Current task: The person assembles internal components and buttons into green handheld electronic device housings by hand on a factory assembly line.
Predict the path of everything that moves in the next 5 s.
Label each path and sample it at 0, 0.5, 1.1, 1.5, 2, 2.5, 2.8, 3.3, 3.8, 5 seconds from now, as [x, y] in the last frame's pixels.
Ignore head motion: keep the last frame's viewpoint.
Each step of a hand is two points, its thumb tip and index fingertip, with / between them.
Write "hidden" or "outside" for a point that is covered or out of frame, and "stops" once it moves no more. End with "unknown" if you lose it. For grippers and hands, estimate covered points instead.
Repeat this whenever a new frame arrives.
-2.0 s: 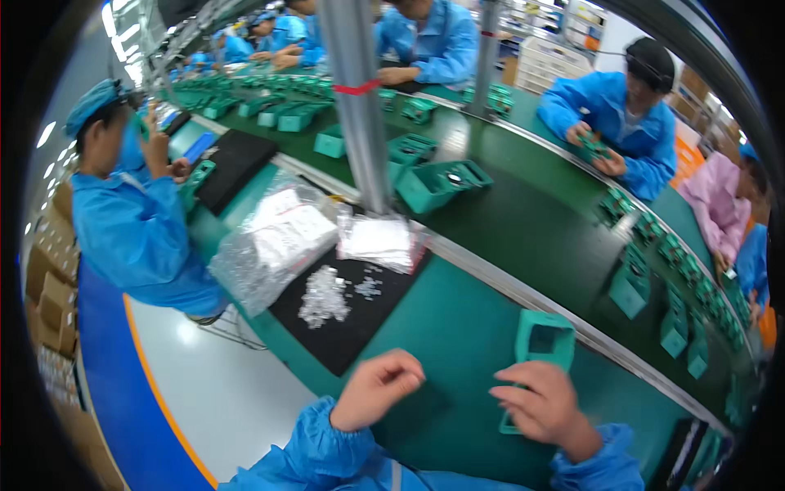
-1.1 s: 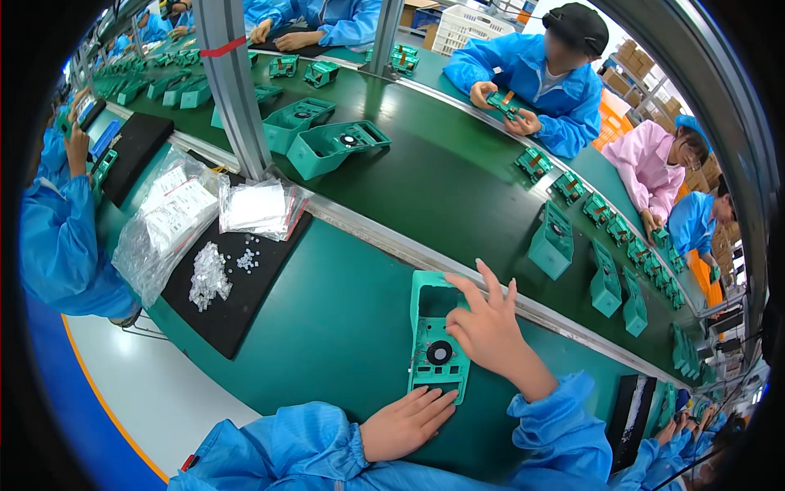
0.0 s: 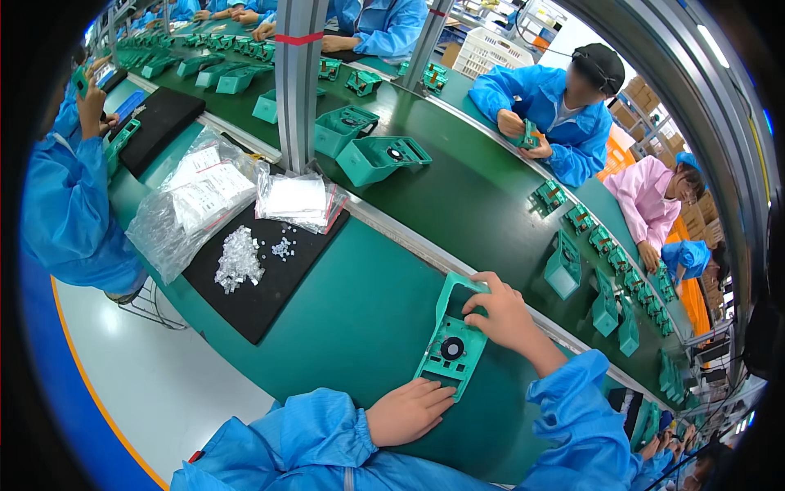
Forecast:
green plastic device housing: [455, 338] [452, 333] [427, 336] [423, 337] [423, 337] [423, 337] [418, 334] [421, 328] stops
left hand: [437, 420]/[453, 398] [434, 417]/[451, 396] [280, 269]/[278, 265] [281, 260]/[278, 260] [273, 274]/[275, 271] [271, 275]/[272, 274] [278, 276]/[281, 275] [395, 375]/[404, 372] [393, 369]/[404, 366] [398, 362]/[406, 358]
right hand: [470, 327]/[472, 317] [466, 326]/[463, 313] [443, 322]/[447, 305] [440, 325]/[444, 311] [439, 323]/[441, 310] [437, 326]/[439, 312] [429, 324]/[434, 312] [441, 303]/[449, 281] [437, 302]/[444, 281] [436, 298]/[442, 276]

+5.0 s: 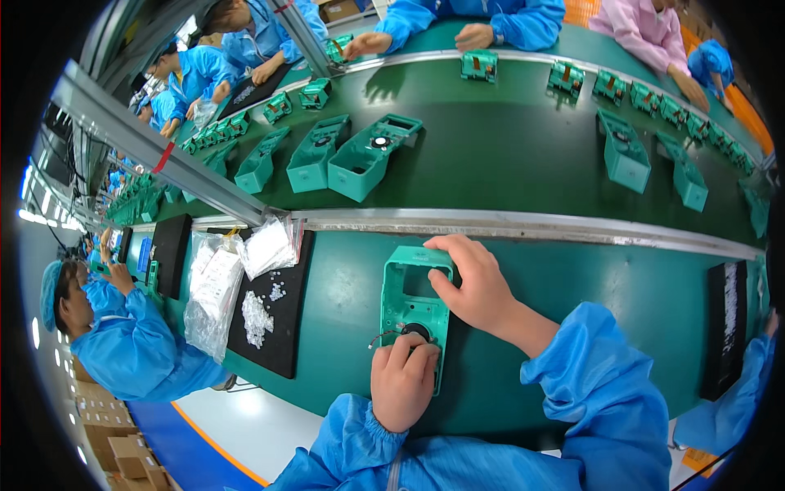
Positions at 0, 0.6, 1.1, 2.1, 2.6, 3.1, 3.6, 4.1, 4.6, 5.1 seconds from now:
green plastic device housing: [415, 317] [421, 301] [557, 151] [510, 169] stops
green plastic device housing: [374, 156] [374, 156] [374, 156] [477, 337] [464, 326] [454, 330] [451, 317] [451, 317] [451, 317] [472, 315]
left hand: [431, 357]/[434, 351] [445, 368]/[460, 346] [295, 366]/[289, 348] [286, 334]/[279, 325] [290, 330]/[285, 327] [287, 326]/[284, 324] [323, 337]/[323, 341] [412, 376]/[407, 377] [433, 379]/[422, 380] [480, 410]/[494, 386]
right hand: [436, 275]/[429, 249] [482, 243]/[473, 240] [586, 159]/[590, 163] [477, 289]/[461, 298] [458, 320]/[447, 327] [453, 328]/[435, 336] [405, 357]/[393, 344] [407, 386]/[416, 375] [426, 386]/[435, 382] [484, 309]/[490, 306]

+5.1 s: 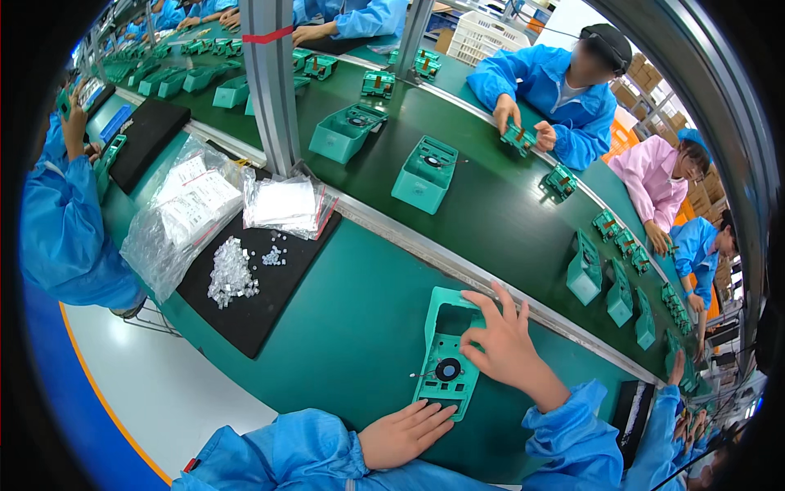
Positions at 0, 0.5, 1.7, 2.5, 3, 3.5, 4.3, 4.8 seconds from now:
green plastic device housing: [450, 354] [452, 354] [449, 343] [440, 346] [444, 347] [433, 341] stops
left hand: [428, 439]/[450, 420] [430, 440]/[452, 421] [263, 296]/[264, 282] [263, 266]/[263, 267] [426, 390]/[436, 387] [422, 386]/[431, 384] [418, 381]/[428, 380] [420, 379]/[433, 376]
right hand: [466, 351]/[472, 351] [465, 343]/[472, 346] [466, 336]/[465, 308] [455, 333]/[459, 307] [467, 313]/[475, 295] [457, 311]/[471, 283] [453, 309]/[467, 281] [452, 308]/[465, 279]

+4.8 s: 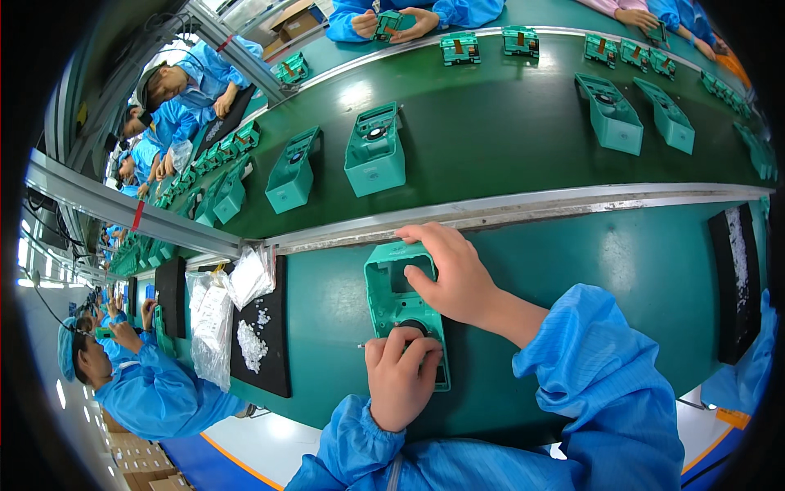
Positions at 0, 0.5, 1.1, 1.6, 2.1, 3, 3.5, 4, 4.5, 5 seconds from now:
green plastic device housing: [406, 313] [405, 313] [403, 317] [403, 318] [400, 326] [497, 120] [349, 204] stops
green plastic device housing: [374, 149] [374, 149] [374, 149] [374, 149] [374, 149] [374, 149] [441, 125] [438, 343] [376, 326] [376, 326]
left hand: [430, 356]/[434, 350] [428, 353]/[435, 349] [421, 375]/[433, 354] [422, 375]/[437, 356] [430, 371]/[444, 351] [349, 379]/[332, 365] [282, 361]/[270, 353] [288, 348]/[281, 344] [352, 377]/[352, 374] [440, 396]/[449, 393]
right hand: [413, 270]/[402, 235] [413, 270]/[401, 235] [415, 272]/[403, 235] [417, 270]/[405, 236] [405, 263]/[374, 254] [581, 120]/[590, 121] [481, 128]/[488, 123] [447, 290]/[431, 303] [375, 397]/[354, 392] [446, 393]/[436, 392]

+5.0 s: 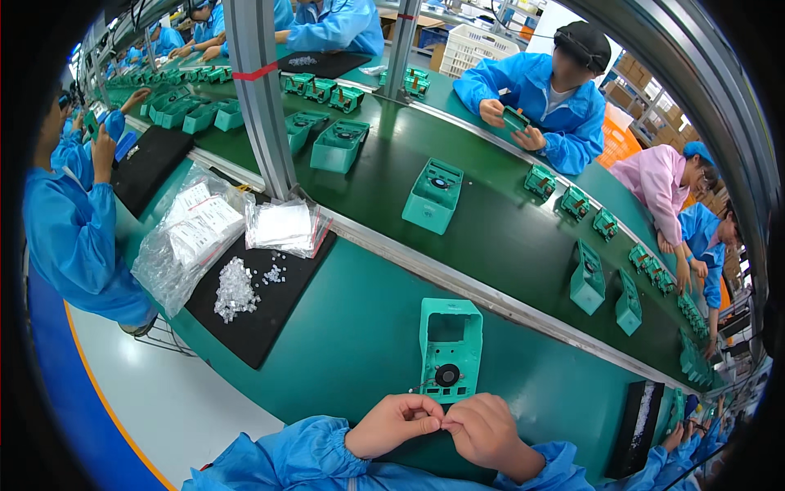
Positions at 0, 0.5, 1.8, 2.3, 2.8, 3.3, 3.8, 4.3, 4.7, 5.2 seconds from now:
green plastic device housing: [450, 351] [446, 358] [446, 362] [421, 359] [415, 361] [448, 345] [466, 352] stops
left hand: [436, 421]/[441, 422] [447, 443]/[456, 424] [402, 419]/[413, 406] [260, 315]/[259, 305] [274, 285]/[274, 281] [358, 367]/[364, 366] [413, 394]/[422, 391] [409, 391]/[418, 387] [414, 391]/[424, 387] [416, 386]/[421, 381]
right hand: [446, 420]/[448, 416] [466, 358]/[473, 354] [475, 348]/[477, 325] [453, 337]/[457, 315] [456, 352]/[460, 331] [465, 319]/[470, 296] [452, 312]/[453, 306] stops

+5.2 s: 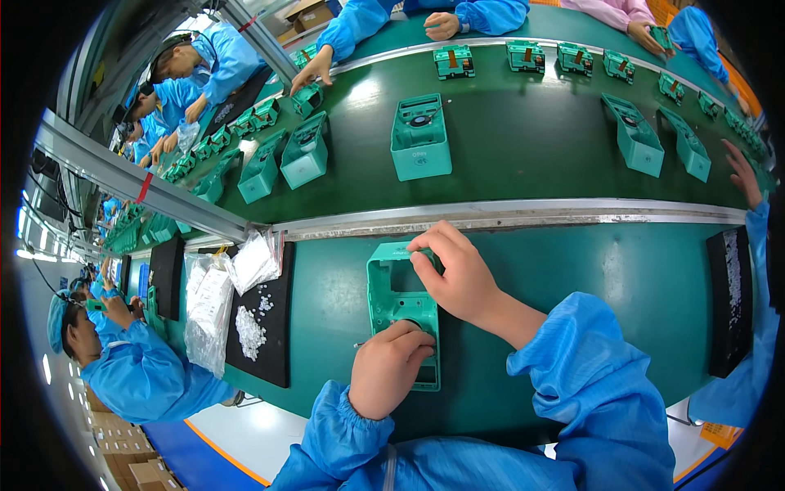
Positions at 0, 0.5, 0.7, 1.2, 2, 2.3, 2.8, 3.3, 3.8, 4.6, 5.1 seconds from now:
green plastic device housing: [404, 313] [404, 317] [404, 316] [392, 344] [538, 120] [569, 129] stops
green plastic device housing: [421, 136] [421, 136] [421, 136] [421, 136] [421, 136] [468, 124] [406, 337] [377, 326] [377, 326] [428, 315] [433, 314]
left hand: [425, 352]/[428, 345] [428, 352]/[430, 346] [430, 352]/[431, 346] [420, 361]/[431, 343] [260, 366]/[254, 359] [269, 365]/[261, 357] [278, 343]/[272, 338] [321, 349]/[318, 353] [429, 396]/[424, 391] [485, 405]/[492, 378] [488, 401]/[494, 375]
right hand: [417, 256]/[416, 249] [418, 259]/[417, 252] [419, 260]/[418, 253] [400, 276]/[397, 275] [536, 117]/[557, 117] [512, 126]/[511, 119] [425, 314]/[414, 322] [393, 378]/[378, 364] [431, 403]/[432, 392] [450, 295]/[455, 294] [449, 290]/[457, 287]

